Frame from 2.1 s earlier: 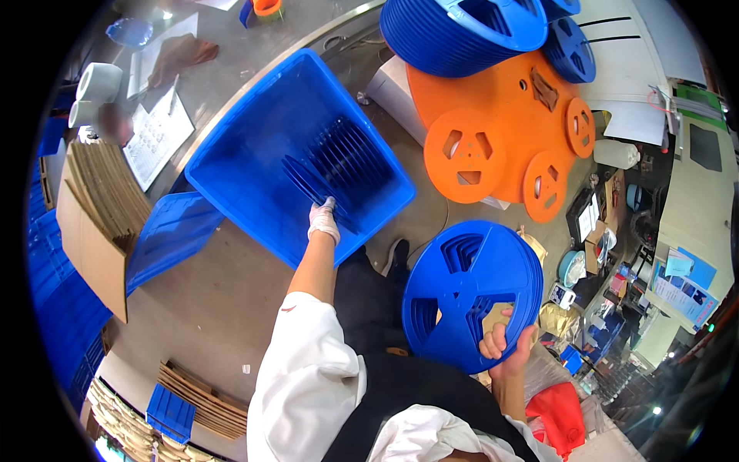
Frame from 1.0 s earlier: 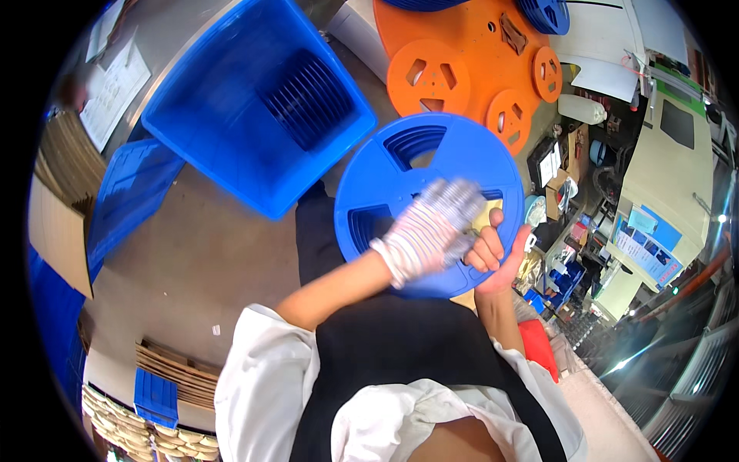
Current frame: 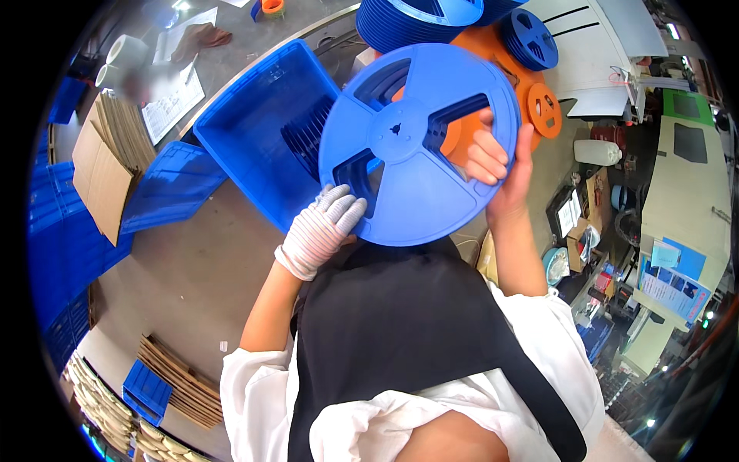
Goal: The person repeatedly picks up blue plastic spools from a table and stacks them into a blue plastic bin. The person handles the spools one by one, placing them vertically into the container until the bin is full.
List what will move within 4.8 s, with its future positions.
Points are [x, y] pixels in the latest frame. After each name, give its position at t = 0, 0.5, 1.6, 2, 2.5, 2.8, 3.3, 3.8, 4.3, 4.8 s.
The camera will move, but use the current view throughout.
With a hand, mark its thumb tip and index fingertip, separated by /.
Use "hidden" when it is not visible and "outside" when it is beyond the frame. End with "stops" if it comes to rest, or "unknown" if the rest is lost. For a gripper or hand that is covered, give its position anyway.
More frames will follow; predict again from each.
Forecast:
small stack of blue spools: [410, 141] [481, 162] [390, 131] [405, 143] [471, 168] [476, 145] [456, 132] [384, 116] [263, 132] [346, 88]
blue plastic spool: [398, 132] [305, 123] hidden hidden hidden hidden hidden hidden hidden hidden
blue plastic spool: hidden hidden [389, 118] [350, 149] [276, 152] [266, 147] [244, 185] [254, 179] [255, 168] [218, 198]
left hand: [349, 238]/[361, 205] [265, 216]/[273, 195] [273, 220]/[256, 204] [296, 216]/[299, 202] [215, 214]/[223, 201] [206, 217]/[212, 203] [225, 214]/[224, 205] [243, 188]/[244, 179] [257, 167]/[270, 152] [198, 216]/[206, 208]
right hand: [530, 124]/[482, 114] [527, 149]/[508, 140] [519, 135]/[490, 115] [487, 96]/[450, 96] [529, 154]/[504, 148] [559, 176]/[530, 156] [556, 194]/[533, 169] [499, 148]/[457, 124] [289, 172]/[290, 141] [444, 76]/[417, 73]

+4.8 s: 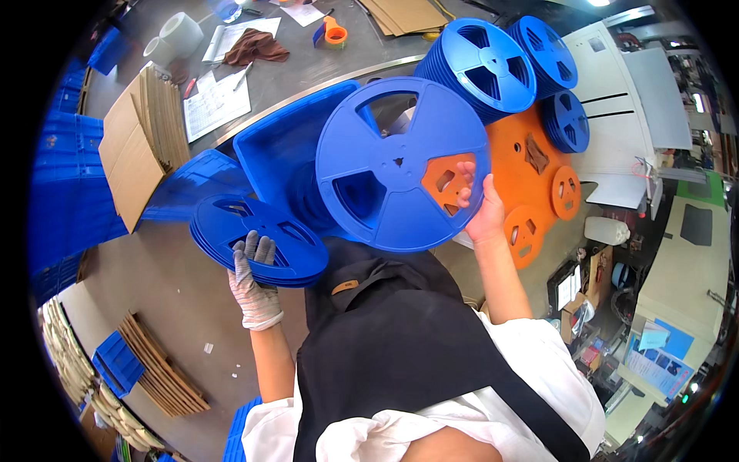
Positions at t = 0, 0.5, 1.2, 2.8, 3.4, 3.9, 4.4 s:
small stack of blue spools: [401, 163] [392, 148] [341, 198] hidden hidden hidden hidden
blue plastic spool: [257, 237] [342, 180] [335, 210] hidden hidden hidden hidden
row of blue spools: [309, 196] hidden hidden [340, 188] [352, 174] [356, 188] [356, 188]
tall stack of blue spools: [483, 66] [483, 66] [483, 66] [483, 66] [483, 66] [483, 66] [467, 78]
left hand: [236, 251]/[241, 241] [342, 196]/[341, 188] [297, 243]/[305, 226] [283, 201]/[287, 194] [355, 184]/[339, 194] [322, 237]/[322, 220] unknown
right hand: [492, 174]/[469, 165] [421, 165]/[410, 158] [323, 230]/[316, 208] [370, 206]/[377, 185] [380, 200]/[386, 181] [448, 114]/[464, 91] [439, 123]/[439, 118]

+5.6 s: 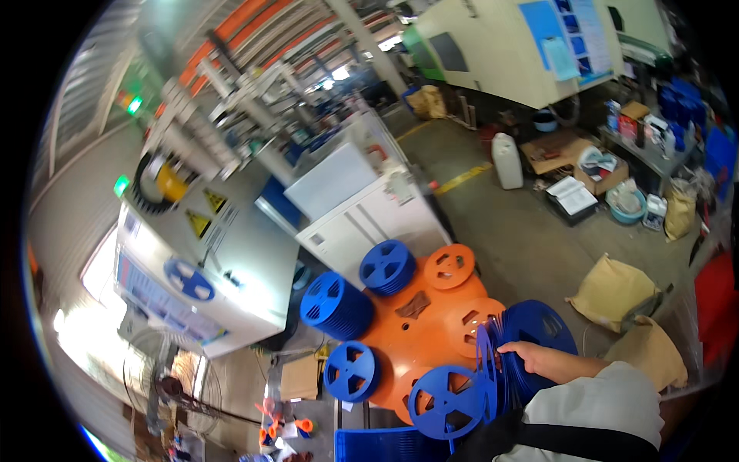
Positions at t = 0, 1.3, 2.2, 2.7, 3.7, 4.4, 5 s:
tall stack of blue spools: [525, 352] [513, 291] [502, 354] [489, 375] [435, 385] [418, 391] [419, 406]
blue plastic spool: [447, 402] [452, 384] [450, 404] [426, 388] [386, 403] stops
blue plastic spool: hidden [510, 279] [476, 371] [465, 388] [397, 406] outside outside
blue plastic spool: hidden hidden hidden hidden hidden [379, 417] [378, 434]
right hand: [498, 352]/[493, 356] [570, 232]/[560, 248] [501, 324]/[501, 337] [495, 349]/[497, 361] [416, 351]/[414, 368] [389, 381]/[386, 388] [378, 407]/[378, 411]

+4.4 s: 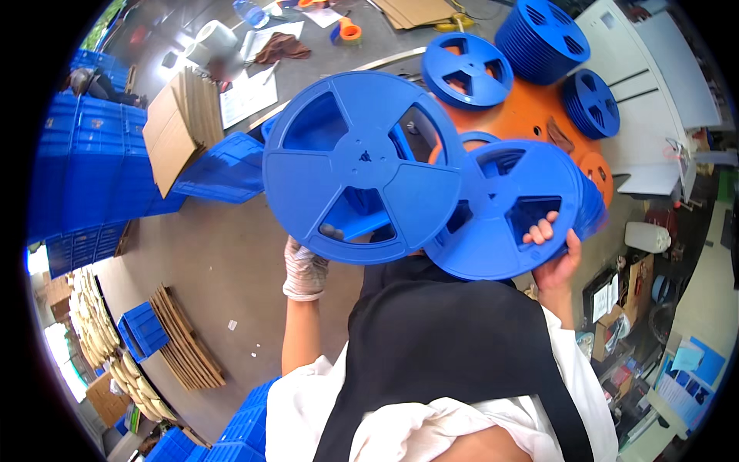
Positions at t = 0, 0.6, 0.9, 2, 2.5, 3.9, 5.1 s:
tall stack of blue spools: [508, 208] [466, 203] [469, 213] [449, 180] [451, 176] [450, 188] [448, 191]
blue plastic spool: [364, 161] [321, 167] [332, 191] hidden hidden hidden hidden
blue plastic spool: [494, 199] [457, 195] [460, 205] [434, 171] [344, 137] hidden hidden
blue plastic spool: hidden hidden hidden hidden [438, 167] [438, 179] [437, 185]
left hand: [317, 239]/[317, 222] [288, 213]/[291, 206] [324, 201]/[327, 199] [377, 233]/[396, 207] [303, 188]/[310, 183] [372, 224]/[391, 200] [431, 211]/[441, 172]
right hand: [572, 233]/[551, 215] [541, 234]/[521, 215] [542, 247]/[520, 228] [537, 198]/[508, 183] [517, 185]/[496, 176] [541, 228]/[517, 213] [525, 242]/[501, 233]

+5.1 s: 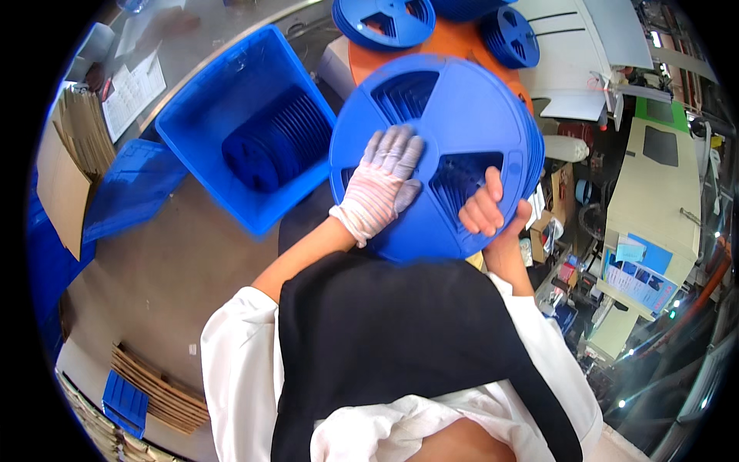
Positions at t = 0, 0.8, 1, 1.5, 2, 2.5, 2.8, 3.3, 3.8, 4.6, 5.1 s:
tall stack of blue spools: [433, 156] [450, 163] [455, 151] [445, 156] [436, 157] [431, 158] [430, 158] [407, 138] [431, 143] [453, 151] [448, 149]
blue plastic spool: [418, 150] [435, 160] [441, 148] [287, 123] [252, 131] [237, 161] [225, 188] hidden hidden hidden hidden
blue plastic spool: hidden hidden hidden [429, 151] [419, 151] [413, 149] [411, 151] [395, 138] [417, 133] [298, 119] [271, 138]
left hand: [400, 175]/[406, 131] [366, 203]/[366, 165] [377, 233]/[389, 200] [263, 219]/[264, 201] [238, 251]/[236, 229] [232, 241]/[231, 228] [241, 207]/[233, 206] [381, 147]/[374, 100] [353, 196]/[356, 156] [273, 219]/[273, 199] [265, 221]/[261, 206]
right hand: [529, 202]/[498, 193] [538, 194]/[514, 187] [534, 157]/[516, 152] [505, 145]/[484, 140] [504, 152]/[476, 145] [508, 155]/[483, 138] [512, 163]/[485, 145] [530, 180]/[504, 165] [534, 166]/[510, 155] [518, 146]/[497, 135] [518, 146]/[495, 134]

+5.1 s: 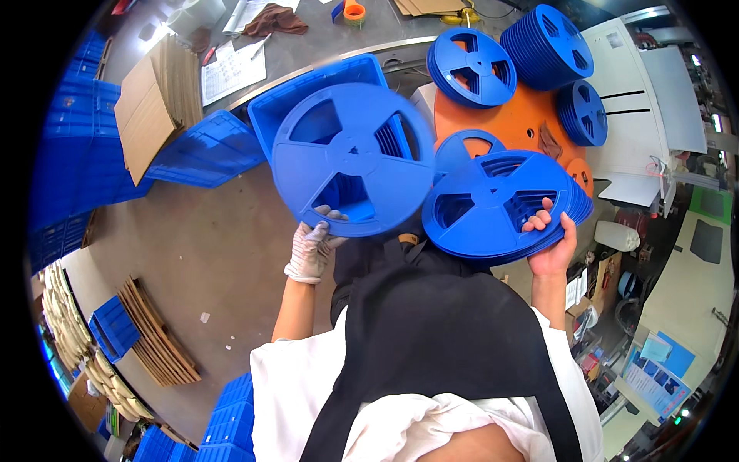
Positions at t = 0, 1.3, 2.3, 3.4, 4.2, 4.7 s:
tall stack of blue spools: [502, 206] [497, 198] [484, 213] [486, 190] [495, 208] [491, 206]
blue plastic spool: [494, 194] [489, 190] [365, 163] hidden hidden hidden
blue plastic spool: hidden hidden [470, 203] [477, 180] [380, 144] [294, 185]
left hand: [326, 222]/[326, 209] [404, 227]/[419, 219] [321, 233]/[323, 218] [395, 229]/[413, 212] [343, 224]/[344, 210] [304, 223]/[300, 213]
right hand: [564, 215]/[546, 200] [582, 243]/[564, 236] [539, 218]/[521, 202] [583, 240]/[563, 231] [552, 210]/[538, 197] [546, 208]/[534, 198]

